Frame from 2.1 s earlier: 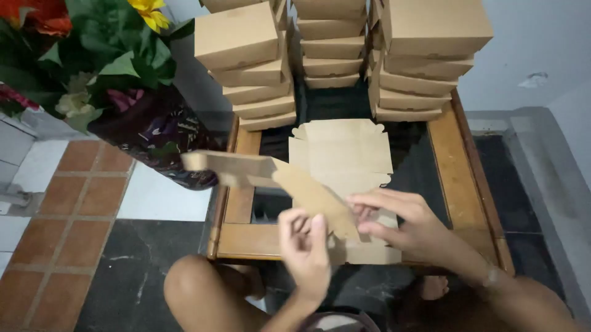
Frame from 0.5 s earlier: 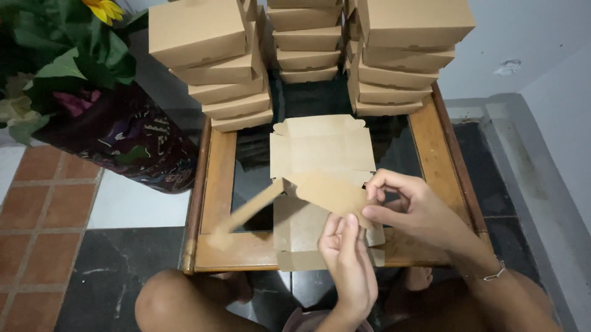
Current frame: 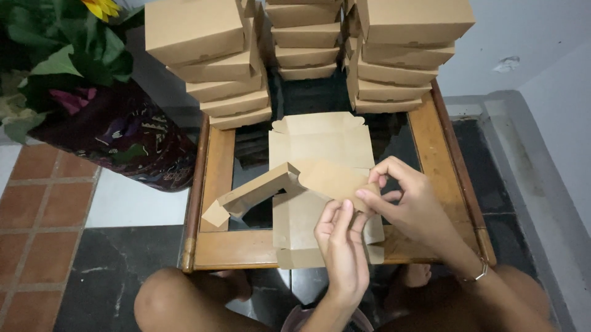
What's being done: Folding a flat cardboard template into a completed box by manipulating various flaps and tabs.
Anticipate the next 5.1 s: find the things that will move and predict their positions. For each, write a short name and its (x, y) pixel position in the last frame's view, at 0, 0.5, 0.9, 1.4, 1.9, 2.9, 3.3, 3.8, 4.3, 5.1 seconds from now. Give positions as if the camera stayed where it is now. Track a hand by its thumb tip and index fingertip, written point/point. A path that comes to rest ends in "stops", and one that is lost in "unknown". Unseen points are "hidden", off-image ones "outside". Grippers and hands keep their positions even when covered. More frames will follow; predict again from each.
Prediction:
partly folded brown cardboard box template: (300, 183) (303, 186) (300, 186) (301, 185) (300, 183) (291, 195) (292, 186) (292, 177) (296, 173) (289, 177)
left hand: (347, 200)/(351, 210) (351, 202)/(353, 214) (348, 207)/(352, 213) (345, 208)/(344, 211) (341, 205)/(339, 211) (332, 195)/(357, 206) (314, 203)/(324, 178) (329, 193)/(320, 168) (349, 200)/(348, 207) (316, 194)/(332, 183)
right hand: (361, 191)/(372, 191) (363, 188)/(374, 190) (363, 187)/(372, 189) (361, 189)/(372, 194) (370, 190)/(368, 178) (361, 189)/(343, 173) (353, 201)/(340, 175) (349, 225)/(350, 194) (355, 215)/(359, 193) (349, 222)/(353, 193)

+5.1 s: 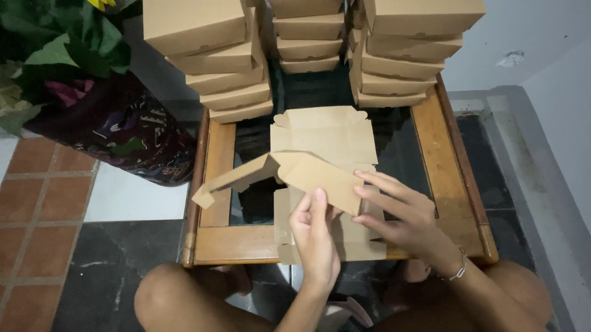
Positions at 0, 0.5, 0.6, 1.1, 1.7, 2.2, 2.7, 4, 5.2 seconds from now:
partly folded brown cardboard box template: (292, 172) (294, 176) (293, 175) (301, 184) (294, 178) (354, 156) (359, 188) (325, 203) (304, 204)
left hand: (319, 190)/(335, 179) (321, 190)/(335, 219) (317, 191)/(343, 190) (351, 197)/(355, 226) (357, 185)/(352, 187) (345, 187)/(346, 162) (316, 166)/(339, 142) (348, 147)/(363, 137) (350, 139)/(353, 130)
right hand: (353, 219)/(357, 189) (355, 215)/(351, 197) (354, 221)/(347, 198) (371, 191)/(365, 167) (357, 212)/(355, 159) (450, 139)/(403, 121) (371, 141)/(380, 99) (353, 135)/(336, 118) (363, 132)/(365, 130)

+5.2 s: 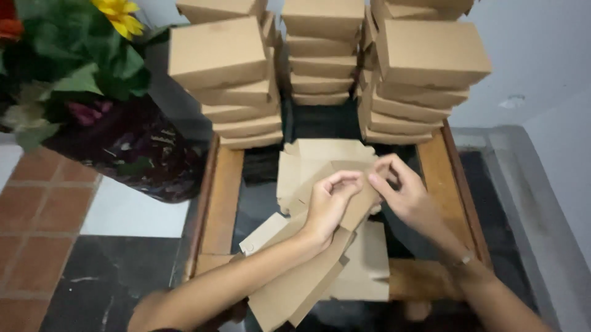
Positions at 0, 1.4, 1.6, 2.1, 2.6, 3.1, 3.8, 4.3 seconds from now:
partly folded brown cardboard box template: (312, 244) (321, 248) (321, 249) (321, 251) (322, 253) (323, 255) (323, 253) (329, 248)
right hand: (374, 176)/(375, 173) (374, 185)/(368, 178) (371, 186)/(366, 185) (376, 193)/(373, 192) (381, 190)/(373, 185) (376, 188)/(375, 172) (380, 189)/(377, 163) (384, 186)/(385, 160)

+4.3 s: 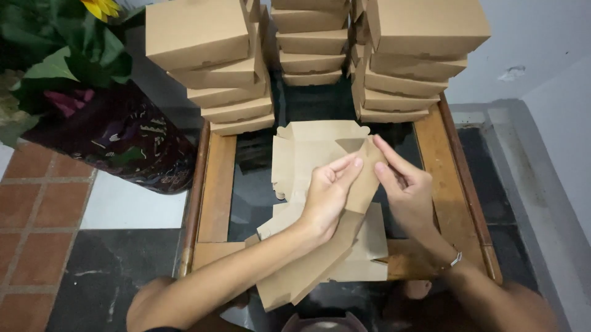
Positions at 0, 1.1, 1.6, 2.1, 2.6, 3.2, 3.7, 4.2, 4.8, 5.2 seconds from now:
partly folded brown cardboard box template: (323, 231) (321, 234) (319, 223) (315, 211) (313, 216) (310, 219) (332, 176) (349, 207) (339, 203) (333, 198)
left hand: (362, 158)/(368, 149) (378, 171)/(388, 169) (369, 157)/(376, 154) (360, 160)/(368, 174) (359, 162)/(354, 183) (361, 156)/(365, 166) (315, 111)/(311, 100) (363, 152)/(331, 130) (357, 154)/(362, 157) (353, 169)/(356, 167)
right hand: (379, 164)/(379, 137) (382, 164)/(375, 156) (366, 197)/(369, 139) (368, 183)/(374, 131) (359, 187)/(356, 148) (361, 176)/(355, 154) (387, 172)/(359, 154) (392, 156)/(367, 157) (366, 182)/(367, 172) (367, 177)/(371, 173)

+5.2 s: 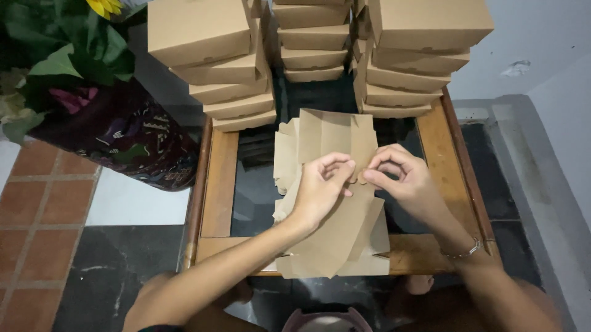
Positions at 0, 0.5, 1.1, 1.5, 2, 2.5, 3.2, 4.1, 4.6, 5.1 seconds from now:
partly folded brown cardboard box template: (334, 194) (327, 189) (331, 184) (329, 184) (329, 176) (333, 178) (336, 179) (359, 175) (355, 174) (352, 174)
left hand: (354, 164)/(357, 162) (347, 184)/(348, 184) (355, 184)/(353, 184) (356, 184)/(354, 179) (342, 168)/(348, 163) (341, 167)/(346, 163) (345, 163)/(350, 152) (368, 154)/(378, 173) (368, 152)/(378, 169) (369, 152)/(373, 170)
right hand: (368, 172)/(372, 168) (362, 172)/(369, 171) (371, 165)/(377, 167) (370, 165)/(378, 164) outside unknown

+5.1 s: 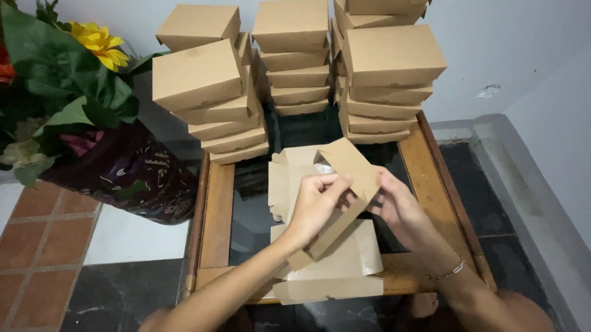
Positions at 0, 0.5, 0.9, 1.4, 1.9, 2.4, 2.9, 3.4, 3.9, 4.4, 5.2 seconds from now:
partly folded brown cardboard box template: (340, 196) (336, 201) (333, 200) (335, 205) (333, 207) (313, 198) (307, 200) (302, 210) (310, 204) (324, 194) (319, 195)
left hand: (353, 176)/(357, 192) (355, 177)/(355, 195) (350, 178)/(356, 186) (352, 188)/(361, 194) (366, 204)/(371, 200) (331, 258)/(329, 240) (279, 164)/(334, 208) (333, 198)/(333, 201) (350, 212)/(353, 208) stops
right hand: (377, 179)/(359, 167) (375, 183)/(358, 172) (371, 188)/(359, 170) (361, 198)/(357, 175) (368, 199)/(359, 162) (368, 185)/(370, 157) (349, 201)/(344, 176) (340, 220)/(335, 194) (343, 215)/(330, 198) (352, 201)/(347, 197) (350, 203)/(345, 200)

